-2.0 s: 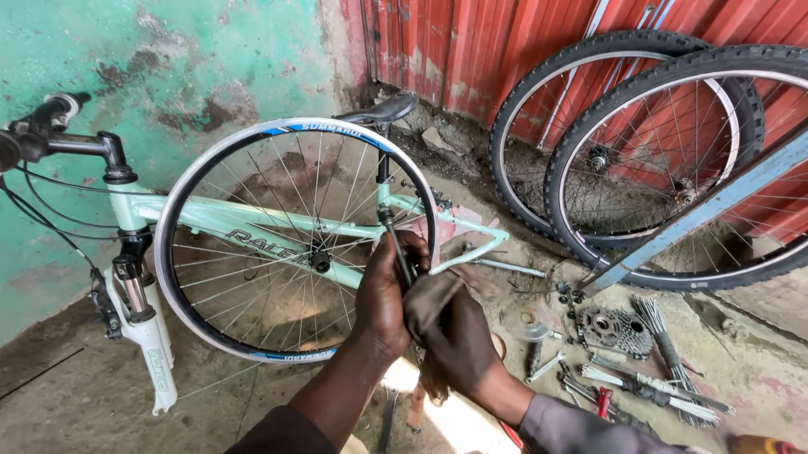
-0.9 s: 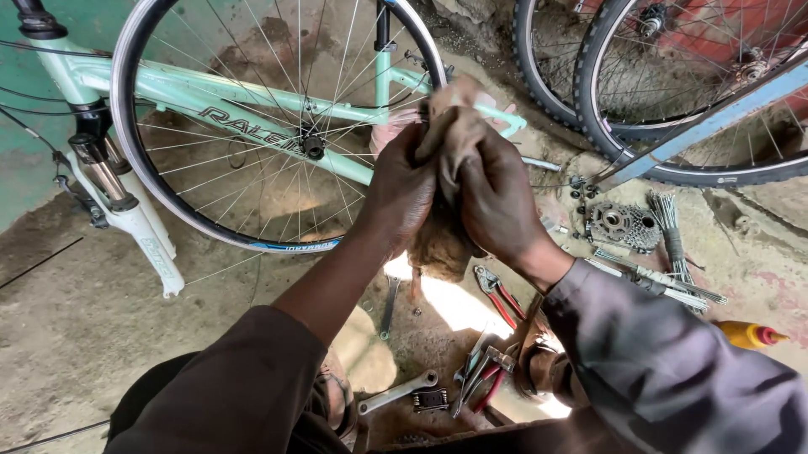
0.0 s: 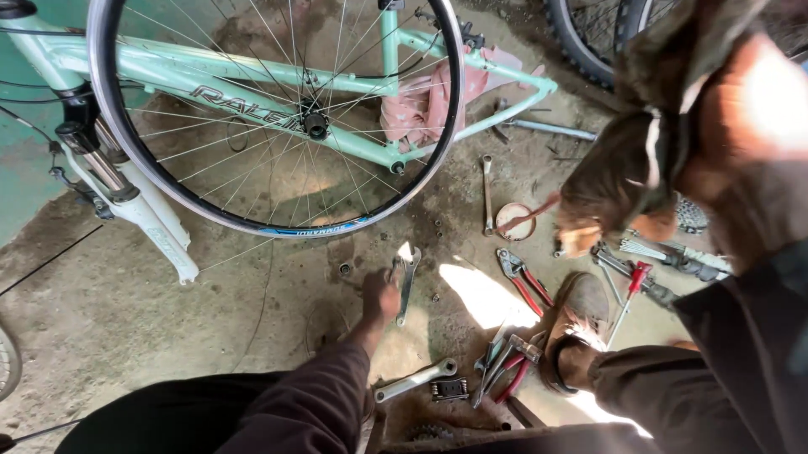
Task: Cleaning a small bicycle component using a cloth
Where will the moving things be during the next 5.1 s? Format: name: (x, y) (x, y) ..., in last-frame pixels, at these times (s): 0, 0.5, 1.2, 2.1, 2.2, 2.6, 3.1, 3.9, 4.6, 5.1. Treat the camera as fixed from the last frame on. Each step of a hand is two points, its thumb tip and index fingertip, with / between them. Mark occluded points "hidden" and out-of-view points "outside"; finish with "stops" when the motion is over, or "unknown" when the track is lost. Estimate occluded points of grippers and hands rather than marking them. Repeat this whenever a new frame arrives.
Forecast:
dirty brown cloth: (638, 145) (602, 154) (613, 152) (533, 132) (508, 142) (490, 167) (475, 161) (428, 181) (429, 181) (470, 186)
black axle rod: (389, 276) (397, 297) (400, 294) hidden hidden hidden hidden hidden hidden hidden
small metal cone nut: hidden hidden hidden (422, 196) (419, 157) (435, 100) (424, 97) (398, 108) (387, 116) (377, 125)
left hand: (395, 276)/(398, 285) (394, 304)/(393, 300) (389, 292)/(390, 287) (426, 200)/(422, 189) (429, 168)/(416, 147) (439, 118)/(433, 97) (434, 140)/(418, 81) (409, 138)/(397, 114) (403, 157)/(390, 126) (383, 142)/(376, 109)
right hand: outside/(681, 28) (662, 67)/(623, 61) (671, 31)/(642, 88) (605, 37)/(560, 56) (560, 65)/(516, 99) (536, 74)/(459, 51) (473, 108)/(445, 65) (433, 126)/(429, 98) (427, 131)/(413, 111) (484, 102)/(473, 94)

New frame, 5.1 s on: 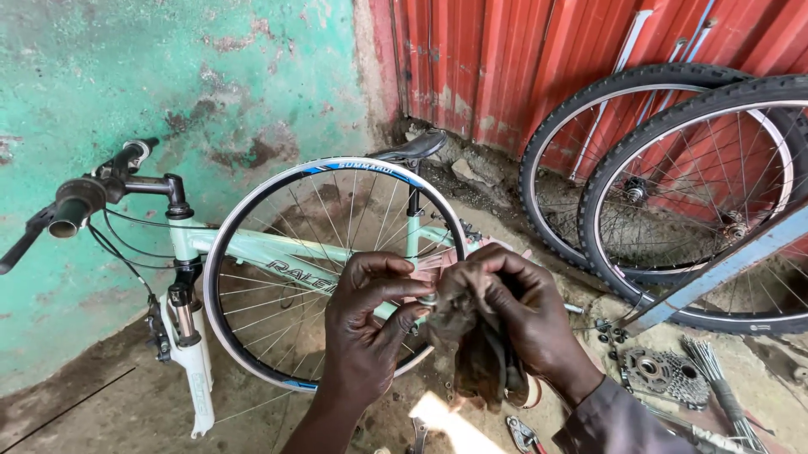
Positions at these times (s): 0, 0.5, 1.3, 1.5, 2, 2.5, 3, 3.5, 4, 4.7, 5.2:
dirty brown cloth: (472, 334) (476, 349) (475, 356) (486, 358) (477, 365) (478, 362) (477, 368) (463, 377) (485, 387) (472, 384) (470, 382)
small metal cone nut: (427, 300) (433, 305) (441, 288) (437, 287) (439, 288) (441, 292) (438, 297) (436, 302) (431, 308) (437, 301) (430, 296)
left hand: (429, 308)/(427, 293) (429, 310)/(430, 300) (445, 320)/(432, 286) (442, 309)/(433, 286) (444, 309)/(432, 288) (450, 312)/(437, 305) (442, 322)/(432, 309) (442, 319)/(428, 310) (435, 326)/(426, 310) (441, 321)/(432, 306) (436, 318)/(429, 299)
right hand: (478, 287)/(472, 283) (465, 296)/(449, 294) (453, 301)/(454, 289) (453, 302)/(451, 290) (454, 296)/(447, 293) (454, 301)/(453, 299) (456, 308)/(436, 314) (450, 306)/(442, 301) (446, 319)/(443, 311) (454, 308)/(451, 304) (447, 314)/(445, 307)

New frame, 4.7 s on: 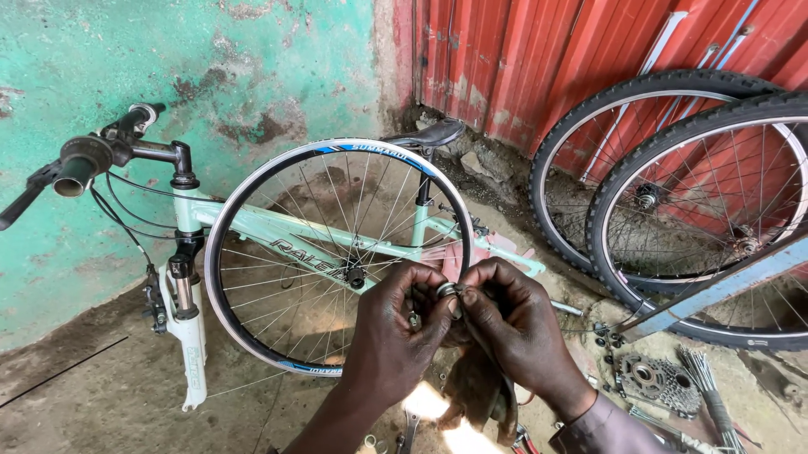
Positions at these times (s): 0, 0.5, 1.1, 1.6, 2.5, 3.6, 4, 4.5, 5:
dirty brown cloth: (477, 376) (476, 373) (462, 372) (466, 374) (490, 347) (485, 369) (493, 367) (483, 333) (457, 316)
small metal cone nut: (447, 290) (440, 284) (429, 298) (437, 287) (441, 284) (455, 290) (452, 292) (457, 302) (422, 261)
left hand: (450, 311)/(442, 295) (445, 307)/(439, 288) (432, 321)/(432, 299) (438, 303)/(430, 283) (442, 297)/(435, 282) (444, 302)/(447, 285) (453, 308)/(451, 286) (457, 320)/(452, 299) (422, 277)/(421, 261)
right hand: (464, 299)/(461, 294) (456, 304)/(455, 297) (449, 314)/(435, 301) (457, 299)/(448, 289) (486, 284)/(477, 272) (462, 307)/(468, 303) (467, 303)/(466, 297) (499, 271)/(493, 267) (511, 270)/(492, 257)

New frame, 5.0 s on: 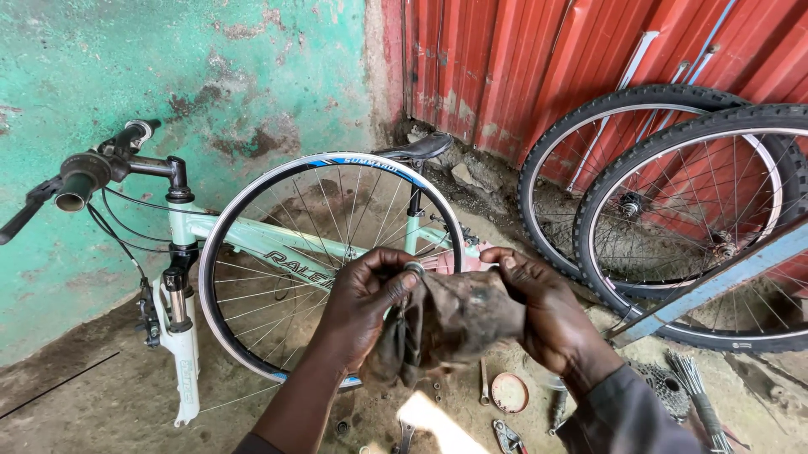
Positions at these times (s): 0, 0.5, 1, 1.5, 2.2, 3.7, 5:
dirty brown cloth: (448, 322) (460, 322) (494, 303) (492, 323) (465, 314) (455, 344) (487, 346)
small metal cone nut: (414, 269) (416, 271) (402, 258) (410, 265) (429, 287) hidden (471, 290)
left hand: (414, 284)/(413, 270) (417, 286)/(420, 266) (398, 266)/(403, 258) (405, 271)/(411, 261) (427, 299)/(424, 277) (437, 305)/(434, 294) (419, 276)/(425, 293)
right hand: (499, 276)/(481, 265) (475, 307)/(462, 291) (470, 307)/(460, 281) (475, 314)/(474, 276) (456, 300)/(453, 284) (454, 278)/(434, 277) (484, 291)/(458, 270)

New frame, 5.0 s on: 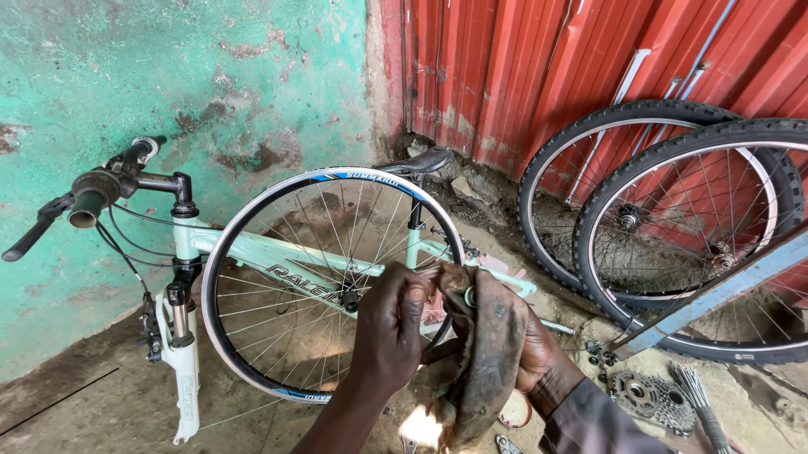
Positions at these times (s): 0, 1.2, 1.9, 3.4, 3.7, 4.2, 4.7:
dirty brown cloth: (486, 353) (462, 338) (461, 328) (467, 330) (463, 339) (448, 347) (438, 322)
small metal cone nut: (470, 298) hidden (472, 263) hidden hidden hidden hidden
small metal cone nut: hidden hidden hidden (425, 271) (424, 269) (413, 262) (396, 254)
left hand: (417, 284)/(423, 301) (447, 298)/(447, 282) (442, 309)/(447, 288) (429, 291)/(420, 267) (426, 289)/(415, 266) (416, 283)/(405, 255) (399, 266)/(389, 252)
right hand: (482, 298)/(456, 278) (475, 285)/(459, 282) (458, 296)/(457, 285) (473, 290)/(467, 274) (475, 288)/(471, 272) (453, 313)/(447, 304) (469, 283)/(461, 275)

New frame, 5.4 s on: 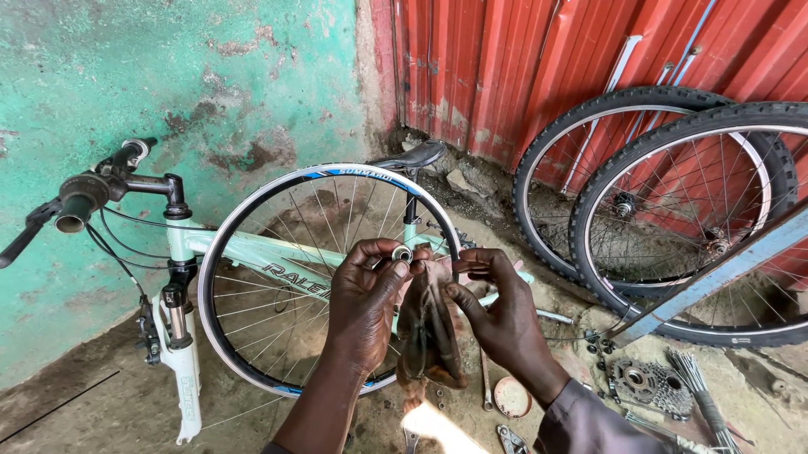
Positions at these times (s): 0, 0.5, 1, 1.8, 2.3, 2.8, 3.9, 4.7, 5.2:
dirty brown cloth: (429, 328) (436, 340) (451, 345) (447, 335) (439, 343) (459, 339) (481, 353) (485, 353) (438, 350)
small metal cone nut: (401, 255) (422, 268) (429, 274) (430, 271) (431, 271) (428, 270) (436, 285) (443, 291) (421, 267)
left hand: (407, 274)/(394, 248) (426, 288)/(416, 264) (431, 290)/(424, 268) (427, 284)/(424, 266) (433, 282)/(430, 264) (425, 275)/(422, 266) (439, 292)/(433, 277) (444, 298)/(438, 285) (417, 279)/(414, 260)
right hand: (447, 293)/(462, 263) (444, 305)/(438, 290) (462, 288)/(459, 275) (476, 272)/(492, 272) (442, 307)/(449, 301) (461, 285)/(457, 282) (458, 299)/(463, 292) (462, 295)/(463, 289) (454, 296)/(437, 297)

